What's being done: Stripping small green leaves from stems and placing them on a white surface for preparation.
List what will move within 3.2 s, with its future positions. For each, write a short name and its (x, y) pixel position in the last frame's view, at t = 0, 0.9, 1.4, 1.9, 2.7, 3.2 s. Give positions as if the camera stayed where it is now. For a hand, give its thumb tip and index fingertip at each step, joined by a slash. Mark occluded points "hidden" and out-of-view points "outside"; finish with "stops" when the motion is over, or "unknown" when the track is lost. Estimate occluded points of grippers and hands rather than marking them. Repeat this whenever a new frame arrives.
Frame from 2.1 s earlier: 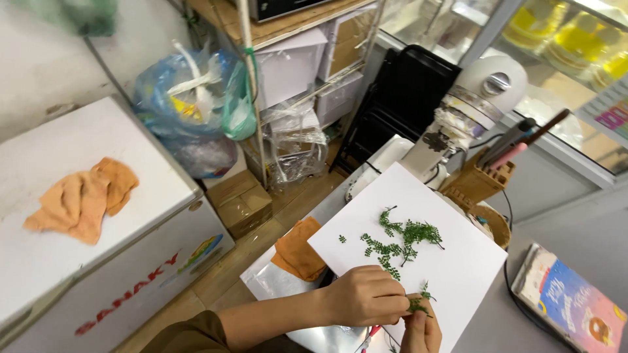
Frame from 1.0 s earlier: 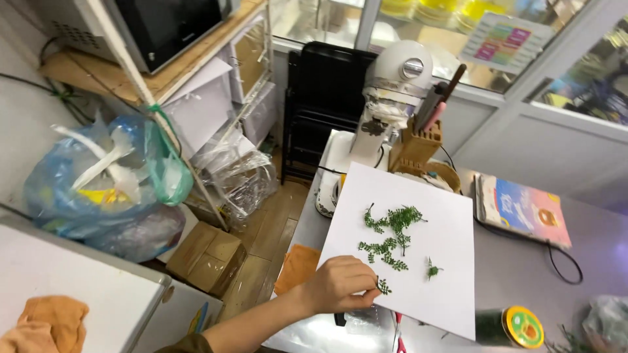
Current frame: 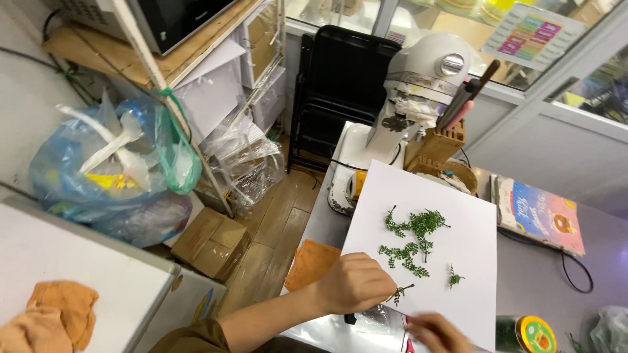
small green leafy sprig: (399, 292) (434, 303) (454, 336) (446, 290) (461, 307) (475, 318)
left hand: (389, 293)/(385, 290) (430, 312)/(422, 310) (446, 330)/(440, 345) (427, 270)/(421, 267) (475, 332)/(480, 330) (479, 331)/(479, 327)
right hand: (424, 338)/(414, 328) (427, 306)/(433, 328) (469, 330)/(462, 342) (456, 305)/(453, 327) (452, 314)/(436, 310) (468, 316)/(459, 323)

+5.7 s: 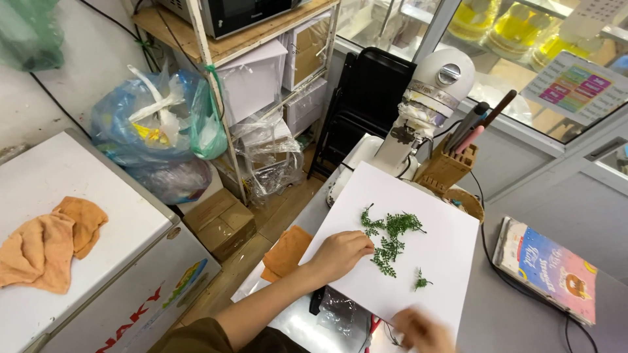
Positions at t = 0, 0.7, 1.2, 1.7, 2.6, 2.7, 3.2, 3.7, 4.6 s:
small green leafy sprig: (421, 281) (401, 290) (402, 287) (390, 300) (375, 328) (382, 318) (409, 279) (400, 294) (400, 320)
left hand: (372, 253)/(368, 246) (397, 297)/(389, 284) (393, 298)/(388, 267) (386, 299)/(383, 288) (380, 329)/(368, 328) (373, 333)/(360, 338) (385, 259)/(381, 254) (395, 293)/(386, 282) (393, 319)/(382, 323)
right hand: (411, 321)/(411, 327) (404, 300)/(413, 298) (395, 298)/(404, 311) (391, 310)/(400, 312) (382, 317)/(391, 322) (381, 322)/(386, 324) (414, 290)/(400, 294) (408, 293)/(399, 291) (414, 314)/(406, 317)

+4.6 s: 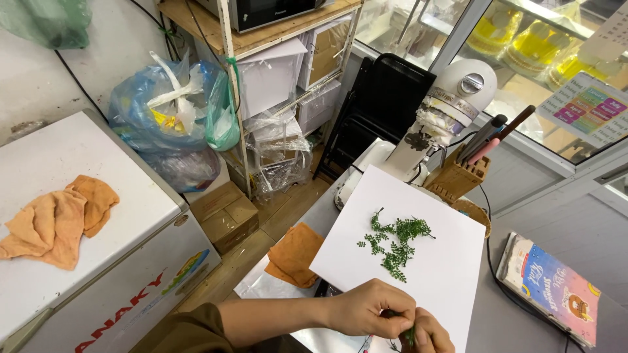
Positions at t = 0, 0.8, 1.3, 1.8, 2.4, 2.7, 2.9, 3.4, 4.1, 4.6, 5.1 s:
small green leafy sprig: (406, 329) (404, 286) (406, 315) (400, 304) (397, 302) (402, 321) (395, 315) (391, 325) (383, 325) hidden hidden
left hand: (402, 327)/(390, 330) (398, 283)/(397, 288) (400, 320)/(392, 325) (389, 306)/(370, 320) (396, 297)/(385, 302) (393, 334)/(381, 340) (390, 327)/(374, 335) (384, 335)/(373, 335) (376, 338)/(376, 336) (386, 242)/(383, 236) (391, 230)/(394, 213)
right hand: (418, 324)/(411, 326) (426, 286)/(414, 272) (407, 319)/(405, 330) unknown

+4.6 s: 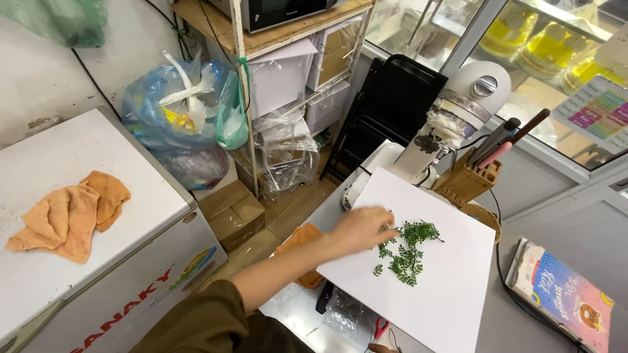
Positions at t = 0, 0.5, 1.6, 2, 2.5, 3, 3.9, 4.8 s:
long curved green leafy sprig: (388, 226) (401, 225) (412, 288) (415, 308) (448, 348) (456, 303) (467, 344) (440, 305)
left hand: (397, 242)/(394, 236) (404, 230)/(407, 212) (408, 301)/(398, 285) (405, 298)/(398, 294) (402, 296)/(388, 312) (413, 285)/(402, 272) (410, 271)/(381, 288) (422, 275)/(412, 282)

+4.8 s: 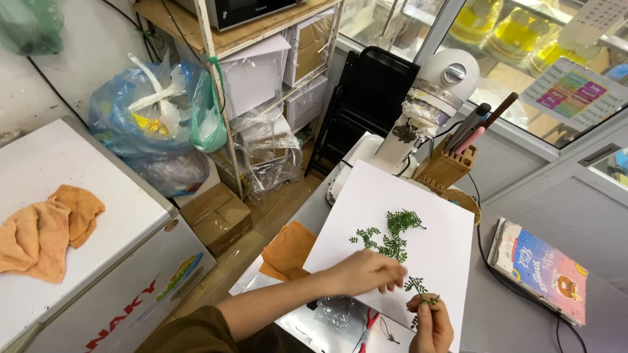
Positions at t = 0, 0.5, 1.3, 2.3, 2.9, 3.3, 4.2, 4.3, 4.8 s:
long curved green leafy sprig: (422, 294) (436, 335) (455, 341) (442, 345) (413, 324) (412, 323) (435, 326) (437, 322) (418, 307)
left hand: (404, 266)/(394, 273) (405, 308)/(388, 325) (369, 274)/(370, 268) (372, 314)/(378, 310) (401, 327)/(376, 334) (402, 294)/(384, 315) (386, 254)/(384, 249) (393, 257)/(391, 248) (404, 295)/(398, 297)
right hand: (427, 306)/(418, 303) (434, 333)/(422, 344) (467, 346)/outside (423, 336)/(428, 348) (416, 333)/(407, 336) (429, 333)/(422, 343) (453, 331)/(435, 346) (451, 332)/(433, 338) (418, 317)/(410, 314)

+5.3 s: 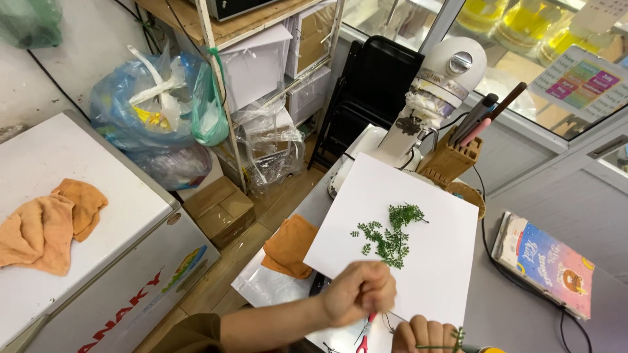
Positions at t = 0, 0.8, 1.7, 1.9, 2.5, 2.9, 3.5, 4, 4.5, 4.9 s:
long curved green leafy sprig: (448, 342) (405, 291) (402, 293) (405, 301) (435, 340) (439, 300) (425, 300) (489, 332) (421, 298) (414, 303)
left hand: (382, 270)/(363, 286) (408, 311)/(390, 291) (399, 297)/(392, 283) (396, 302)/(389, 290) (387, 325)/(373, 327) (382, 250)/(386, 240) (407, 290)/(402, 291) (392, 263)/(387, 269) (414, 294)/(405, 273) (409, 306)/(398, 297)
right hand: (460, 338)/outside (400, 303)/(408, 291) (410, 307)/(408, 294) (412, 309)/(412, 298) (443, 333)/(410, 339) (445, 307)/(418, 289) (424, 304)/(400, 312) (507, 345)/outside (408, 297)/(407, 304) (402, 304)/(403, 310)

